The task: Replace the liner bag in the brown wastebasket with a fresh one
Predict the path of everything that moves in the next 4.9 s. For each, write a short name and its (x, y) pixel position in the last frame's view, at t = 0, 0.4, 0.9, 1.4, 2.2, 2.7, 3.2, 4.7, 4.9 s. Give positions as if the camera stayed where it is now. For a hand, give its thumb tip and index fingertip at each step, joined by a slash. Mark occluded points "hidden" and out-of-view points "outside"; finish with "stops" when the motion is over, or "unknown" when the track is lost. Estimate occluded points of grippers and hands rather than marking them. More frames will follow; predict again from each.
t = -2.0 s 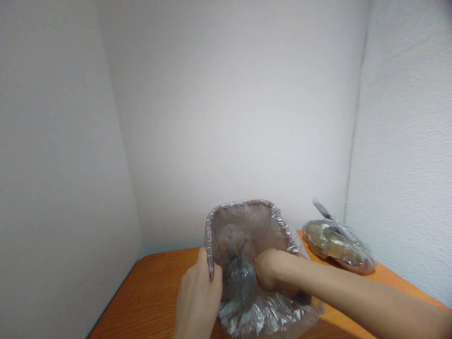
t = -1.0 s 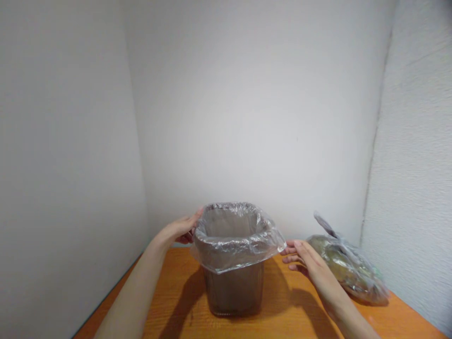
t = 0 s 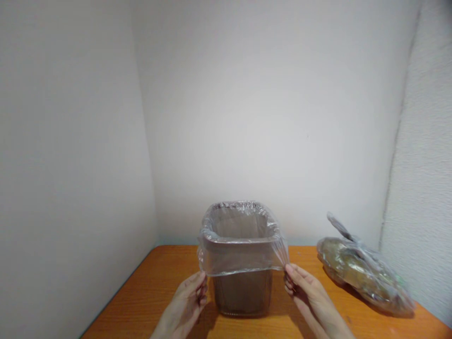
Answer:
brown translucent wastebasket: (241, 262) (241, 262) (240, 267) (240, 270) (241, 270) (245, 270) (242, 260) (247, 264) (246, 264)
empty clear gray liner bag: (242, 242) (242, 242) (240, 247) (241, 250) (240, 250) (245, 253) (243, 243) (249, 249) (248, 249)
left hand: (209, 274)/(204, 279) (209, 278)/(203, 277) (220, 280)/(213, 267) (187, 270)/(204, 277) (198, 279)/(195, 278) (220, 275)/(213, 265) (197, 266)/(209, 274) (201, 268)/(212, 282) (210, 272)/(212, 274)
right hand: (288, 267)/(287, 275) (286, 269)/(286, 269) (262, 317)/(263, 288) unknown

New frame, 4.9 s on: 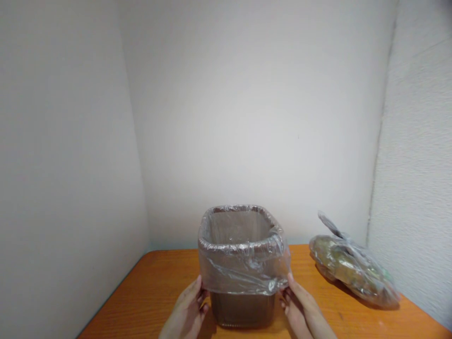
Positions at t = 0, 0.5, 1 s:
left hand: (204, 278)/(206, 280) (184, 263)/(185, 252) (214, 269)/(223, 247)
right hand: (288, 276)/(280, 278) (315, 259)/(307, 247) (297, 242)/(284, 227)

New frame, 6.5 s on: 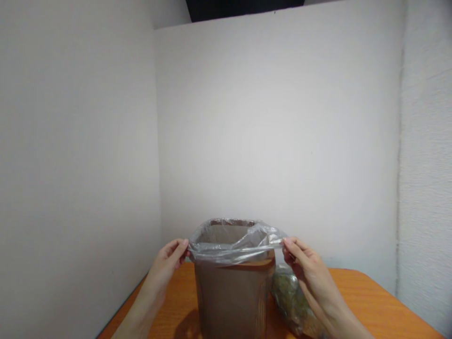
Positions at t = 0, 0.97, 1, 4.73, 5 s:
empty clear gray liner bag: (234, 244) (235, 217) (236, 214) hidden (90, 305)
right hand: (285, 240)/(283, 248) (244, 168)/(241, 172) (257, 167)/(252, 168) unknown

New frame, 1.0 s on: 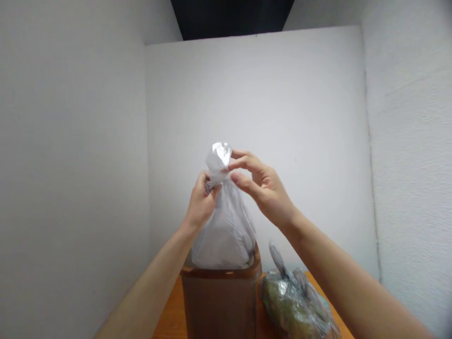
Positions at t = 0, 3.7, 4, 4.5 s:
empty clear gray liner bag: (223, 221) hidden (63, 335) (107, 329)

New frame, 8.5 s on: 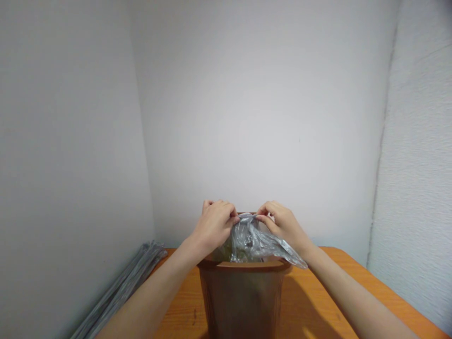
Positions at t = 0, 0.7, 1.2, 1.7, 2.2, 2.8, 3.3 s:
plastic bag filled with trash: (247, 245) (243, 244) (241, 246) (240, 246) (236, 251) (235, 250) (242, 251)
left hand: (239, 218)/(236, 223) (232, 206)/(228, 215) (240, 218)/(233, 222) (226, 208)/(222, 213) (234, 223)/(225, 222) (224, 223)/(223, 223) (213, 250)/(207, 256)
right hand: (258, 215)/(259, 220) (263, 215)/(265, 220) (271, 219)/(272, 223) (265, 213)/(268, 219) (259, 220)/(261, 225) (269, 220)/(264, 227) (311, 229)/(314, 241)

